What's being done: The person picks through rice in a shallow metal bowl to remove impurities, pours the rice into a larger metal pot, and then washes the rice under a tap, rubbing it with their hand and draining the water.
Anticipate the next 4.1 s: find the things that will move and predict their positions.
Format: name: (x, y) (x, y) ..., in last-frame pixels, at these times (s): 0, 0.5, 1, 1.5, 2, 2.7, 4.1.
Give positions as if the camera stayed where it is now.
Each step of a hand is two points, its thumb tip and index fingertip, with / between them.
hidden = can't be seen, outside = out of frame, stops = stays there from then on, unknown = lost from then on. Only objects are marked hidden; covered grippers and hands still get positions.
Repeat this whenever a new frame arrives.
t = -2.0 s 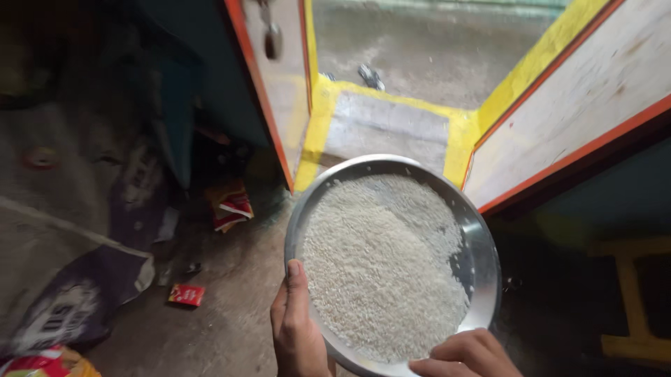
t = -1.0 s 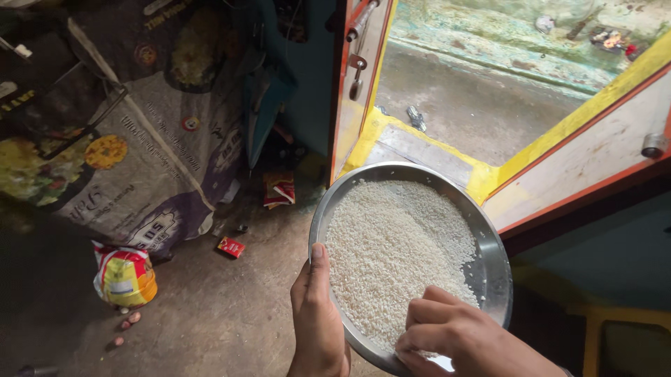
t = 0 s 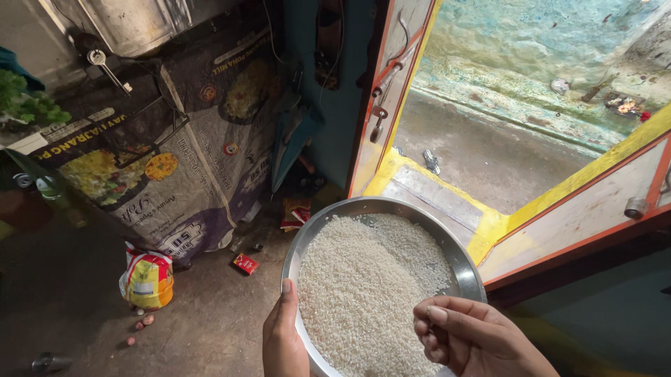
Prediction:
shallow round steel bowl: (384, 297) (375, 297) (374, 292) (369, 292) (339, 281) (337, 280) (340, 286)
heap of white rice: (369, 296) (361, 297) (360, 294) (360, 294) (328, 286) (324, 285) (323, 290)
left hand: (284, 280)/(297, 276) (274, 288)/(288, 288) (274, 294)/(289, 291) (265, 299)/(281, 293) (224, 324)/(247, 301) stops
right hand: (442, 309)/(426, 312) (434, 309)/(427, 318) (436, 295)/(425, 304) (473, 272)/(460, 282) (431, 226)/(422, 218) (420, 256)/(410, 243) (380, 301)/(379, 296)

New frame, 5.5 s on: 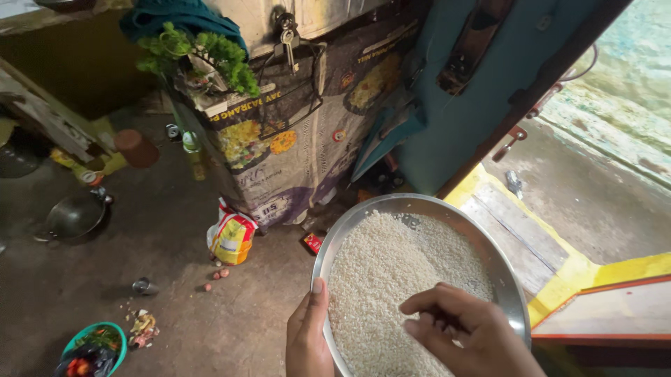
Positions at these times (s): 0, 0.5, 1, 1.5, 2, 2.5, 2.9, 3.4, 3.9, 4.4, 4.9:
shallow round steel bowl: (419, 297) (426, 300) (427, 298) (433, 298) (432, 297) (438, 300) (439, 300) (444, 312) (448, 316) (439, 310) (440, 301)
heap of white rice: (401, 288) (406, 283) (407, 286) (415, 293) (414, 294) (414, 295) (412, 297) (427, 308) (439, 315) (428, 307) (422, 301)
left hand: (314, 279)/(341, 269) (320, 280)/(351, 274) (321, 278)/(352, 269) (330, 276)/(356, 269) (332, 275)/(355, 269) (340, 279)/(365, 273) (342, 282)/(365, 277) (335, 280)/(365, 276) (331, 280)/(350, 280) (318, 286)/(344, 277) (320, 289)/(345, 280)
right hand: (412, 327)/(409, 313) (394, 325)/(392, 313) (422, 317)/(418, 309) (463, 316)/(470, 307) (471, 312)/(472, 309) (439, 318)/(436, 306) (431, 287)/(421, 256) (483, 315)/(463, 294) (624, 277)/(595, 261) (520, 327)/(499, 297) (466, 291)/(445, 278)

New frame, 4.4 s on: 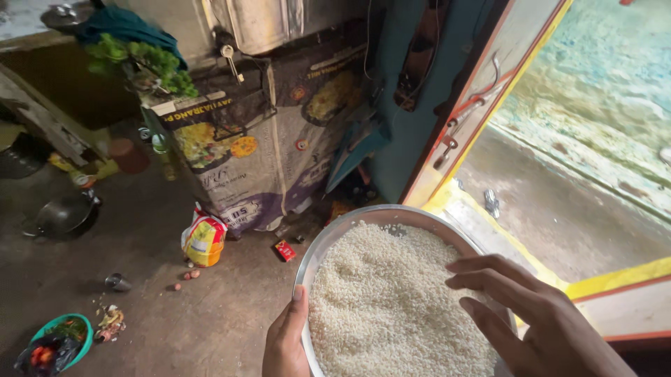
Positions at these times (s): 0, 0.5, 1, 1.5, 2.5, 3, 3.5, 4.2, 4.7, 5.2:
shallow round steel bowl: (407, 309) (407, 300) (401, 298) (371, 294) (178, 291) outside outside (19, 184) (112, 162) (146, 146)
heap of white rice: (396, 306) (413, 367) (419, 365) (299, 367) (60, 327) outside outside outside outside (35, 74)
left hand: (292, 287)/(320, 280) (293, 290)/(320, 283) (277, 297)/(301, 286) (244, 315)/(278, 290) outside/(82, 349) outside outside outside (48, 180)/(60, 184) (108, 154)/(108, 154)
right hand: (472, 319)/(455, 292) (424, 287)/(406, 276) (467, 255)/(442, 236) (362, 341)/(345, 323) (242, 189)/(231, 184) (202, 117)/(195, 118) (51, 102)/(48, 110) (34, 133)/(35, 136) (136, 136)/(141, 138) (157, 124)/(157, 125)

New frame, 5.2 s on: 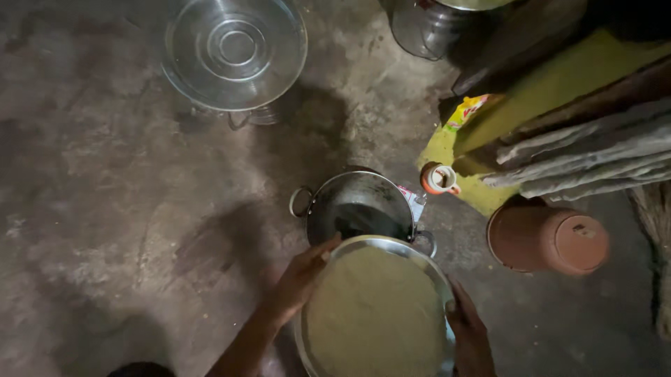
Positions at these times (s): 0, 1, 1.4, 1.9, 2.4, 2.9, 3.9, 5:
shallow round steel bowl: (375, 311) (386, 318) (389, 322) (375, 315) (353, 314) (346, 312) (336, 297) (333, 310)
heap of white rice: (374, 314) (365, 254) (365, 233) stops
left hand: (327, 256)/(338, 240) (336, 268)/(342, 264) (338, 272)/(345, 266) (315, 304)/(316, 269) (298, 297)/(305, 267) (290, 291)/(287, 259) (272, 290)/(263, 252) (297, 308)/(277, 266)
right hand: (449, 302)/(451, 282) (435, 294)/(421, 285) (435, 302)/(422, 294) (417, 291)/(412, 279) (394, 259)/(385, 267) (392, 255)/(383, 260) (394, 263)/(379, 267) (335, 296)/(334, 271)

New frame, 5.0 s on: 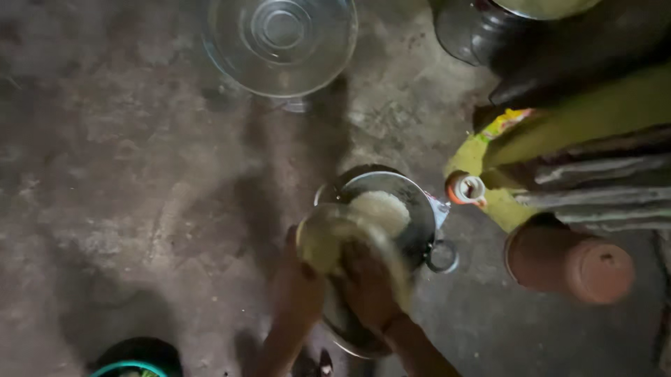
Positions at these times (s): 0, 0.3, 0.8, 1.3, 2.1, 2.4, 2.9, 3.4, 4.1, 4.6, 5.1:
shallow round steel bowl: (351, 278) (370, 289) (369, 289) (602, 373) (657, 265) (657, 265) (657, 265) hidden hidden hidden hidden
two-handled metal pot: (386, 215) (386, 215) (386, 215) (386, 215) (408, 231) (409, 220) (344, 230) (143, 260) outside outside hidden
heap of white rice: (381, 212) (381, 212) (381, 212) (381, 212) (405, 220) (401, 212) (335, 224) (147, 270) outside outside hidden
left hand: (311, 274)/(294, 231) (323, 272)/(314, 237) (297, 277)/(290, 250) (412, 301)/(398, 255) (347, 223)/(337, 213) (348, 237)/(345, 232) (296, 262)/(298, 253) (89, 306)/(90, 287) outside outside outside
right hand: (349, 268)/(350, 243) (320, 263)/(315, 230) (436, 292)/(426, 298) outside (599, 352)/(587, 345) (470, 319)/(464, 326) (433, 287)/(438, 290) (248, 191)/(259, 187) outside outside outside

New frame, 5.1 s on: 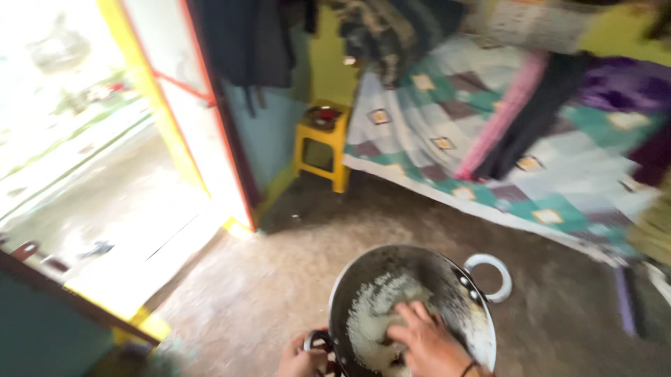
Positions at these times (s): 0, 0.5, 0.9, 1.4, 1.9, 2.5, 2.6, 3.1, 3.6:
two-handled metal pot: (411, 323) (296, 249) (211, 236) (126, 210) (41, 187) outside outside outside outside
heap of white rice: (377, 319) (294, 259) (207, 249) (123, 227) (45, 204) outside outside outside outside
left hand: (321, 358)/(334, 333) (248, 318)/(246, 300) (183, 295)/(175, 285) (108, 264)/(103, 261) (39, 232)/(30, 237) outside outside outside outside
right hand: (413, 352)/(394, 337) (291, 172)/(284, 168) (196, 204)/(187, 189) (98, 184)/(91, 187) (19, 183)/outside outside outside outside outside

